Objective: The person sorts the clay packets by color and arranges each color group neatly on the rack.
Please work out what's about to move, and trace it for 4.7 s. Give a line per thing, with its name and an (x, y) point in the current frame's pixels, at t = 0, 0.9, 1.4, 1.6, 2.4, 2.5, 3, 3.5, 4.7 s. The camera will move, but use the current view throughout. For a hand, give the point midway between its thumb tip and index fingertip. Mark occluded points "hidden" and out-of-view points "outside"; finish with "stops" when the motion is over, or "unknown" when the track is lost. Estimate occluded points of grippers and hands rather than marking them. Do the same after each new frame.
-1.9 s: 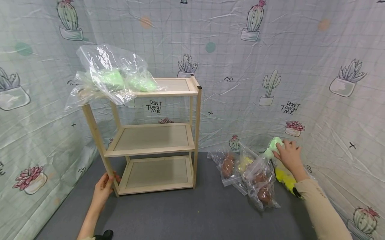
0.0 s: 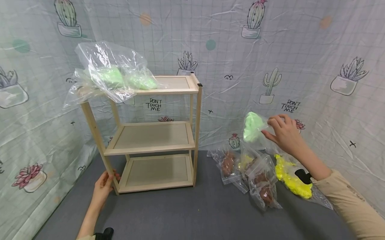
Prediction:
bag of light green clay: (253, 127) (234, 105) (222, 82) (216, 77) (187, 74) (184, 74) (180, 78) (181, 78) (177, 77)
right hand: (265, 128) (253, 103) (243, 79) (235, 70) (190, 57) (187, 57) (184, 68) (182, 84) (168, 90)

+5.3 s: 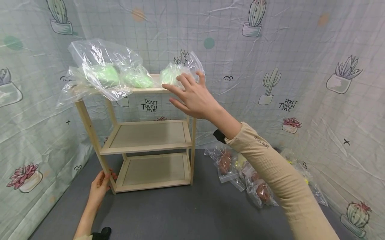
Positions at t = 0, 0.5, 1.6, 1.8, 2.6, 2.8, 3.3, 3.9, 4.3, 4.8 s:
right hand: (165, 92) (177, 97) (229, 147) (232, 151) (227, 154) (226, 153) (223, 157) (221, 161) (218, 163) (218, 165)

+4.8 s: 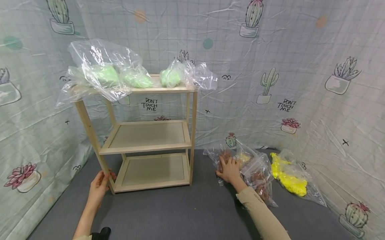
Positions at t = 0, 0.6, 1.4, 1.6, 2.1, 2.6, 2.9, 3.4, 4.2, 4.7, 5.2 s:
bag of oblong brown clay: (224, 160) (224, 159) (221, 156) (222, 156) (223, 154) (226, 158) (230, 160) (225, 160) (185, 147) (165, 140) (160, 135)
right hand: (217, 164) (218, 166) (219, 163) (220, 162) (225, 162) (230, 167) (235, 171) (231, 175) (192, 165) (170, 154) (160, 146)

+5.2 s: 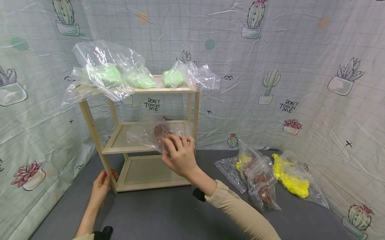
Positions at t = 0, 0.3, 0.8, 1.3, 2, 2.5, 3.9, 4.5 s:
bag of oblong brown clay: (163, 135) (165, 136) (166, 136) (166, 137) (155, 137) (143, 136) (129, 133) (129, 134)
right hand: (163, 146) (164, 143) (165, 144) (170, 148) (158, 149) (142, 148) (137, 149) (173, 160)

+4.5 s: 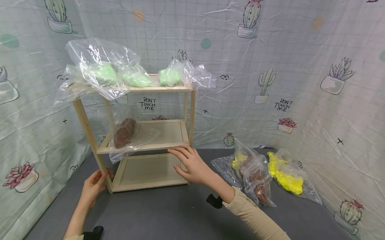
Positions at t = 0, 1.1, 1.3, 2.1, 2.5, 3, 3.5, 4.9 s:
bag of lumpy brown clay: (260, 192) (260, 192) (260, 192) (259, 192) (258, 193) (256, 192) (257, 186) (243, 182)
right hand: (169, 159) (240, 183) (250, 184) (256, 185) (253, 188) (252, 191) (255, 188) (239, 184)

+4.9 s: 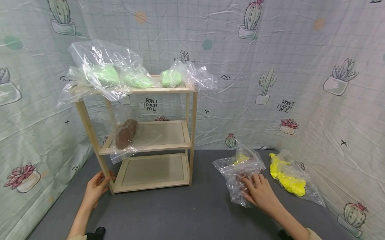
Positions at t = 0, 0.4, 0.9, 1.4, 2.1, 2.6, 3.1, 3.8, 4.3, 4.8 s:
bag of lumpy brown clay: (245, 184) (234, 182) (222, 178) (202, 168) (167, 148) (150, 133) (148, 129) (149, 132) stops
right hand: (241, 186) (229, 186) (217, 183) (199, 175) (165, 154) (147, 136) (143, 128) (143, 136) (145, 140) (149, 142)

